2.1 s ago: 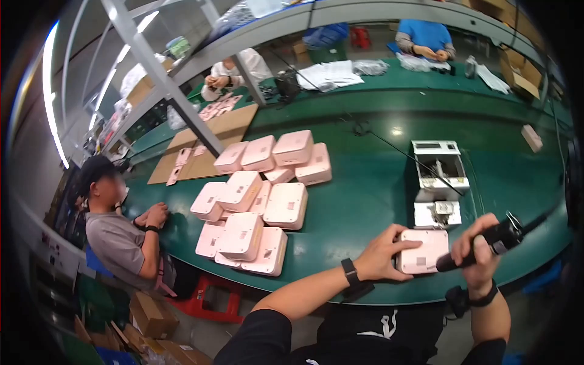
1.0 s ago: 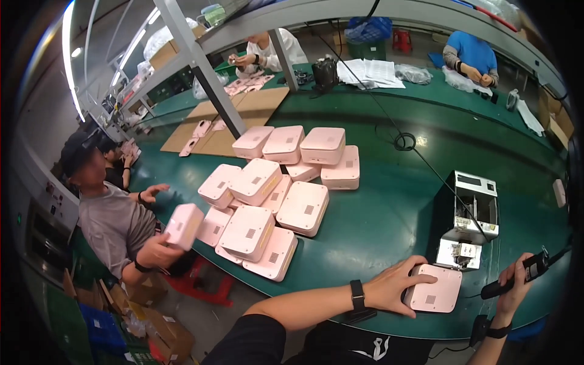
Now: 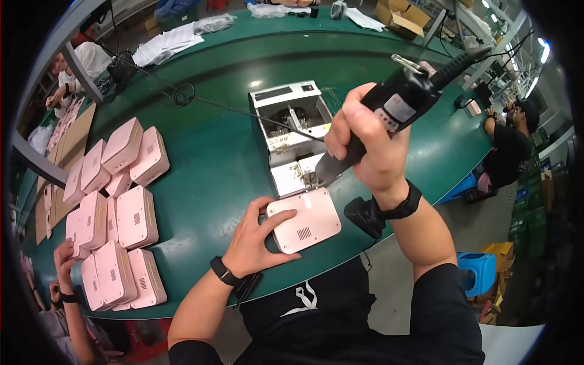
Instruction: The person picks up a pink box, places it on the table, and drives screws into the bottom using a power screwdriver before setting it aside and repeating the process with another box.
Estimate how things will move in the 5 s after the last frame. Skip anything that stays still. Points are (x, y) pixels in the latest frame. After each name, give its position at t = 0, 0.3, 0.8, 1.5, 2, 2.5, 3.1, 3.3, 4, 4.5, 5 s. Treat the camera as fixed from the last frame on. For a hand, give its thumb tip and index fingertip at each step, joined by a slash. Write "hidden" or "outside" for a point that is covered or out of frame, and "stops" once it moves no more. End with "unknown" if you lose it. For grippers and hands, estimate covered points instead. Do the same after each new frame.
left hand: (296, 257)/(295, 215) (295, 254)/(291, 208) (292, 247)/(292, 235) (293, 252)/(286, 205) (295, 247)/(290, 214) (266, 259)/(263, 231) (201, 160)/(175, 142) (156, 141)/(124, 120) (152, 192)/(138, 162) (274, 271)/(282, 238) (282, 261)/(293, 223)
right hand: (358, 109)/(352, 106) (393, 187)/(372, 171) (407, 239)/(371, 206) (334, 254)/(321, 217) (290, 263)/(301, 229) (443, 169)/(428, 162) (411, 176)/(412, 173) (410, 180)/(412, 176) (408, 173)/(409, 173) (419, 163)/(417, 158) (351, 115)/(350, 117)

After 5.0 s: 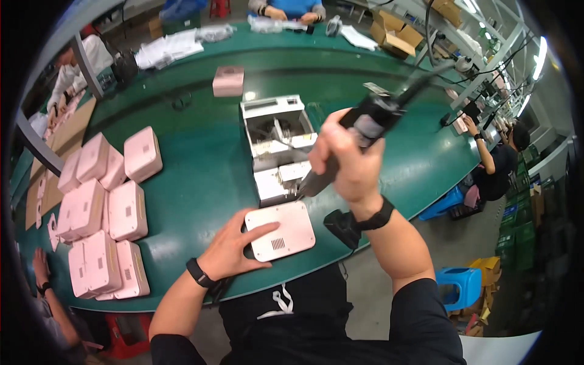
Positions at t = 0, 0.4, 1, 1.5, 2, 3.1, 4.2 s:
left hand: (265, 261)/(277, 224) (266, 260)/(276, 224) (268, 263)/(277, 226) (267, 262)/(278, 224) (267, 261)/(278, 224) (286, 253)/(302, 217) (288, 252)/(303, 218)
right hand: (331, 125)/(331, 127) (337, 157)/(339, 153) (327, 147)/(330, 144) (339, 100)/(335, 105) (318, 141)/(311, 136) (329, 115)/(326, 118) (307, 155)/(305, 152)

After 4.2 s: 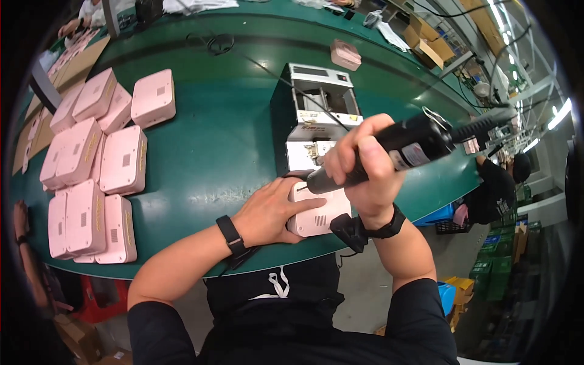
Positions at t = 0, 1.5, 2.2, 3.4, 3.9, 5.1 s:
left hand: (299, 235)/(325, 202) (269, 230)/(291, 192) (275, 230)/(292, 193) (273, 238)/(285, 186) (260, 232)/(272, 182) (270, 239)/(286, 192)
right hand: (375, 140)/(367, 136) (417, 192)/(405, 180) (397, 188)/(389, 178) (411, 163)/(408, 157) (421, 142)/(415, 148) (398, 212)/(385, 187)

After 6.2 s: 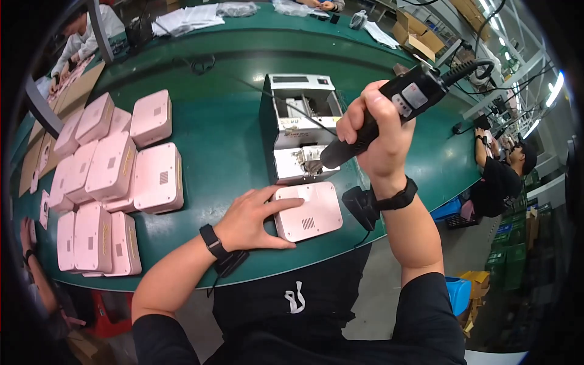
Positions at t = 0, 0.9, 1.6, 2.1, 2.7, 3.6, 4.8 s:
left hand: (289, 243)/(301, 201) (291, 239)/(300, 198) (205, 225)/(230, 229) (196, 188)/(167, 155) (275, 255)/(286, 225) (263, 271)/(278, 219) (273, 244)/(291, 203)
right hand: (377, 94)/(371, 89) (335, 249)/(341, 210) (422, 173)/(421, 171) (416, 176)/(415, 174) (415, 179)/(415, 176) (428, 184)/(426, 180) (380, 128)/(373, 126)

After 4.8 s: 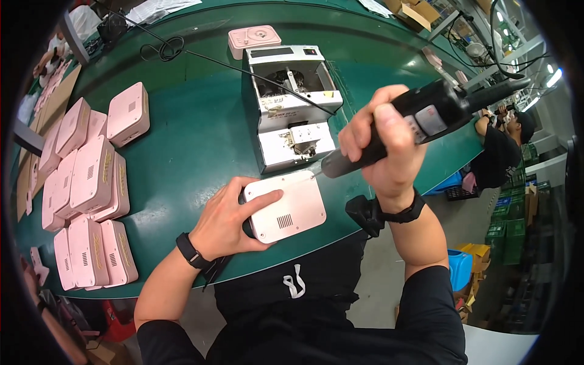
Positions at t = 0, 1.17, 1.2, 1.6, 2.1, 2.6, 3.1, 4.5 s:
left hand: (266, 239)/(281, 194) (266, 240)/(280, 195) (266, 241)/(280, 195) (268, 240)/(279, 194) (282, 237)/(299, 191) (292, 231)/(309, 185) (291, 232)/(307, 188) (290, 231)/(306, 189)
right hand: (381, 110)/(371, 107) (376, 86)/(357, 84) (375, 90)/(354, 87) (340, 103)/(325, 104) (396, 82)/(379, 74) (400, 98)/(365, 90) (339, 136)/(329, 123) (438, 122)/(397, 117)

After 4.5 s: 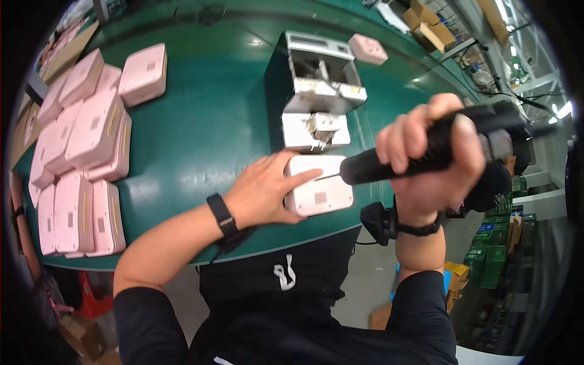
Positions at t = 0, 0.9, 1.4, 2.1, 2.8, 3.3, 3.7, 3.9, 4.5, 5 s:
left hand: (296, 215)/(320, 174) (298, 214)/(323, 172) (296, 216)/(322, 173) (296, 213)/(322, 173) (296, 214)/(322, 172) (293, 211)/(320, 169) (294, 212)/(322, 172) (293, 213)/(322, 171) (271, 235)/(269, 191) (176, 112)/(209, 124)
right hand: (462, 117)/(431, 110) (404, 224)/(385, 182) (414, 63)/(398, 61) (438, 196)/(418, 177) (449, 94)/(430, 84) (473, 161)/(449, 145) (455, 178)/(435, 166) (451, 178)/(433, 169) (467, 162)/(453, 155) (437, 156)/(428, 156)

